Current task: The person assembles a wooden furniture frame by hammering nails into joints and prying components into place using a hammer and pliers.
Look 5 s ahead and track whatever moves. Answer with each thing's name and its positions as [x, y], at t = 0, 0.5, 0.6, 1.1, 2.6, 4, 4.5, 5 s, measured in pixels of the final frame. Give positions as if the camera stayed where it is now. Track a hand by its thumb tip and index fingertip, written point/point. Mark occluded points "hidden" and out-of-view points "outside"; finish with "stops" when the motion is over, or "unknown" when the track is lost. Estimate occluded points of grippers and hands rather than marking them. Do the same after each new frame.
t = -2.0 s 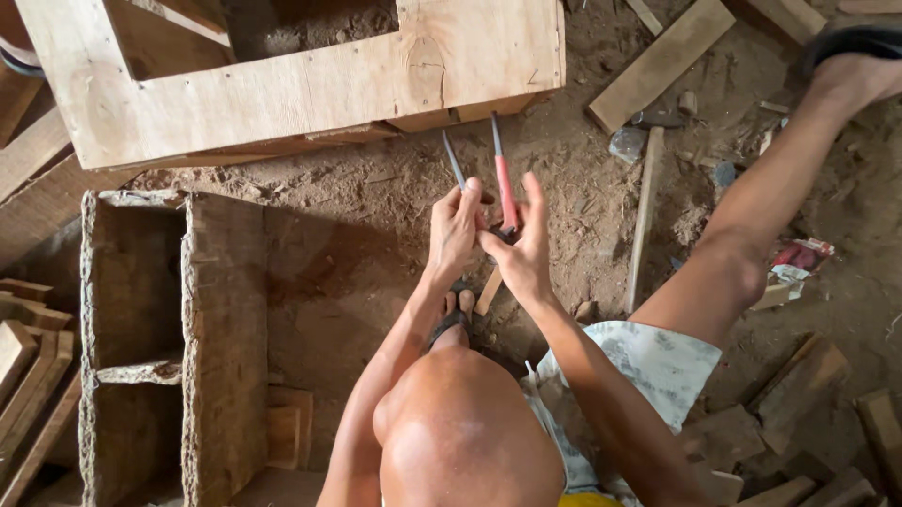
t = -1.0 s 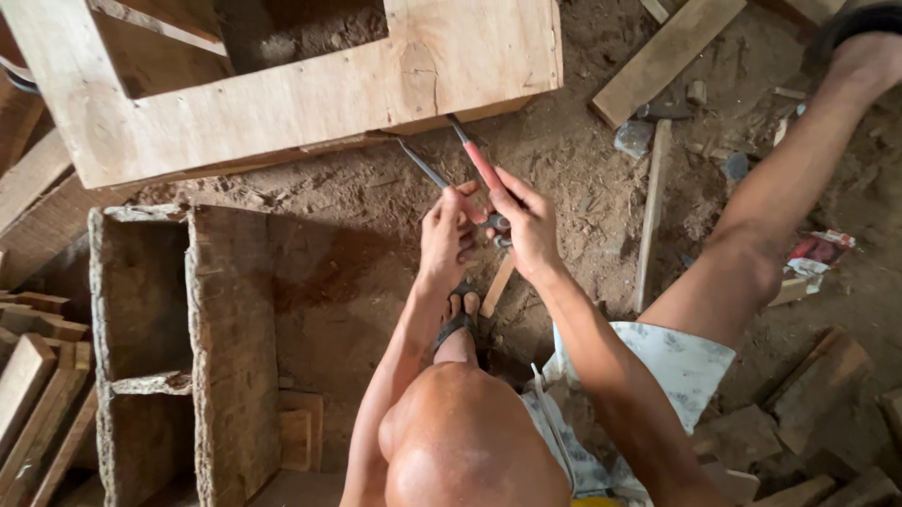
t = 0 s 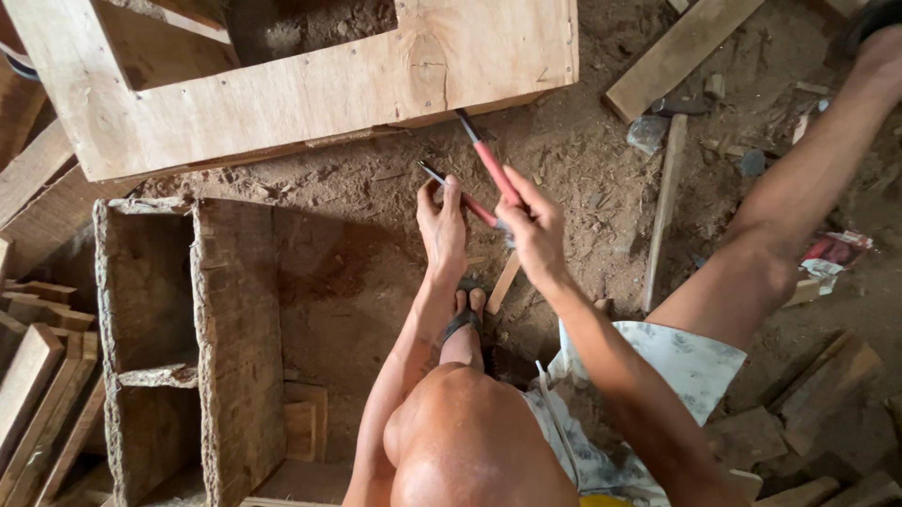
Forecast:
red-handled pliers: [488, 197] [482, 177] [495, 176] [491, 200] [481, 202] [478, 184] [476, 160] [473, 151]
wooden-handled hammer: [665, 197] [665, 197] [665, 197] [665, 197] [665, 197] [665, 197] [678, 188] [730, 184]
left hand: [451, 177]/[451, 178] [480, 167]/[502, 178] [456, 165]/[496, 167] [456, 148]/[475, 176] [516, 200]/[450, 178] [498, 186]/[448, 168] [497, 187]/[444, 158] [498, 171]/[444, 156]
right hand: [499, 204]/[502, 166] [474, 220]/[487, 171] [472, 219]/[483, 167] [500, 227]/[520, 187] [456, 210]/[465, 214] [430, 224]/[442, 194] [655, 228]/[687, 220] [701, 241]/[696, 231]

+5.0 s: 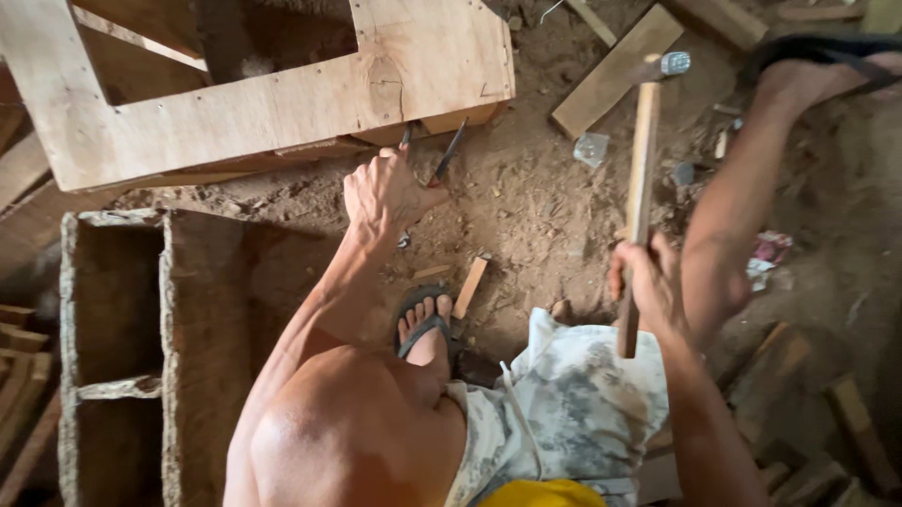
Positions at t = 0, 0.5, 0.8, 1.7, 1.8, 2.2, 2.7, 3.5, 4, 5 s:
red-handled pliers: [426, 172] [434, 173] [433, 176] [432, 183] [432, 180] [431, 187] [415, 236] [376, 283] stops
wooden-handled hammer: [640, 194] [614, 166] [596, 166] [819, 138] [817, 235] [802, 243] [584, 230] [540, 195] [547, 213] [568, 216]
handful of nails: hidden hidden hidden hidden hidden hidden hidden hidden [349, 264] [364, 208]
left hand: [447, 188]/[400, 176] [452, 192]/[413, 191] [453, 196]/[414, 183] [449, 199]/[414, 172] [448, 197]/[412, 172] [447, 201]/[407, 174] [434, 241]/[406, 221] [334, 297]/[338, 292] [355, 259]/[353, 238] [374, 171]/[377, 157]
right hand: [623, 244]/[620, 237] [597, 248]/[602, 235] [596, 224]/[609, 234] [710, 191]/[693, 219] [736, 205]/[700, 230] [598, 255]/[615, 267] [579, 273]/[599, 289] [531, 219]/[556, 227] [534, 237]/[556, 247] [563, 256]/[567, 279]

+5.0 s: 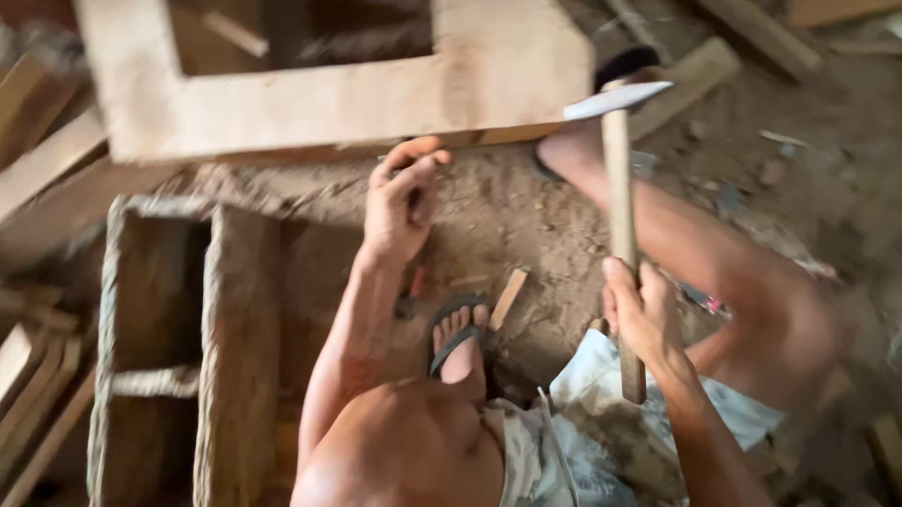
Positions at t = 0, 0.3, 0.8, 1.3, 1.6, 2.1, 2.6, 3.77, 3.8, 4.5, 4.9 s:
wooden-handled hammer: [622, 225] [637, 235] [618, 209] [607, 164] [600, 165] [591, 191] [584, 207] [615, 233] [615, 233] [602, 199] [607, 175]
handful of nails: [414, 197] [469, 115] hidden hidden hidden [415, 99] [415, 106] hidden hidden hidden [366, 76]
left hand: [430, 160]/[434, 146] [497, 106]/[504, 97] [514, 95]/[518, 92] [510, 92]/[515, 89] [422, 43]/[434, 77] [404, 53]/[427, 61] [395, 44]/[419, 41] [510, 94]/[524, 83] [515, 99]/[528, 89] [528, 104]/[527, 106] [350, 34]/[377, 37]
right hand: [612, 265]/[612, 289] [624, 280]/[624, 294] [624, 286]/[630, 296] [630, 252]/[650, 223] [620, 261]/[643, 257] [610, 264]/[629, 262] [582, 251]/[601, 254] [618, 310]/[621, 315] [619, 309]/[623, 314] [621, 269]/[647, 277] [633, 253]/[662, 265]

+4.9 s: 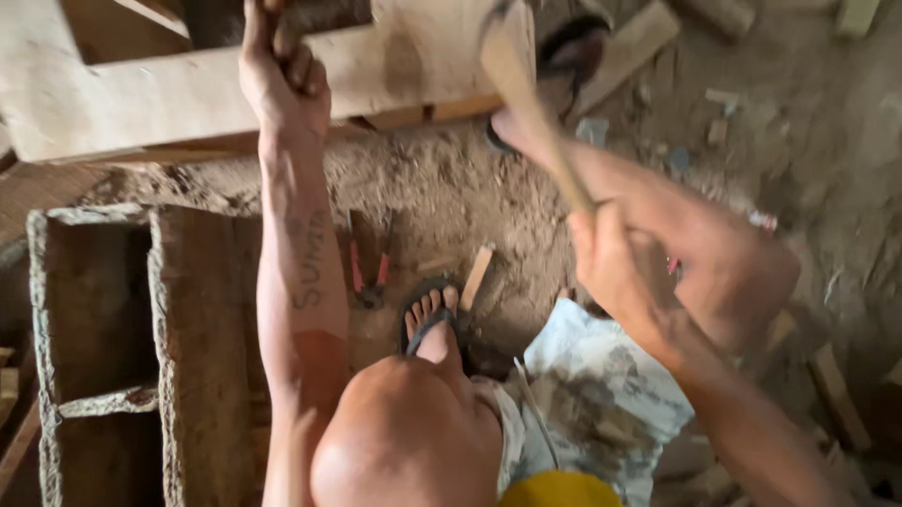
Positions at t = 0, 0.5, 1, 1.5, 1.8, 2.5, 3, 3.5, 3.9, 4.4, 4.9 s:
wooden-handled hammer: [547, 138] [542, 161] [538, 173] [570, 155] [561, 156] [525, 187] [516, 197] [496, 193] [441, 161] [411, 129] [428, 120]
handful of nails: [286, 59] [292, 81] [282, 85] [288, 84] [276, 109] [258, 190] [290, 162] [296, 129] hidden hidden hidden
left hand: [262, 13]/[292, 15] [264, 49]/[270, 25] [245, 48]/[266, 48] [262, 46]/[283, 70] [237, 69]/[247, 59] [242, 169]/[238, 159] [267, 128]/[293, 131] [308, 101]/[313, 109] [323, 95]/[325, 97] [322, 95]/[323, 98] [279, 117]/[257, 92]
right hand: [581, 213]/[609, 221] [577, 220]/[602, 231] [591, 209]/[614, 215] [574, 245]/[579, 234] [562, 235]/[578, 239] [530, 249]/[543, 263] [526, 257]/[542, 271] [517, 254]/[533, 265] [484, 223]/[504, 227] [467, 198]/[495, 199] [477, 194]/[500, 189]

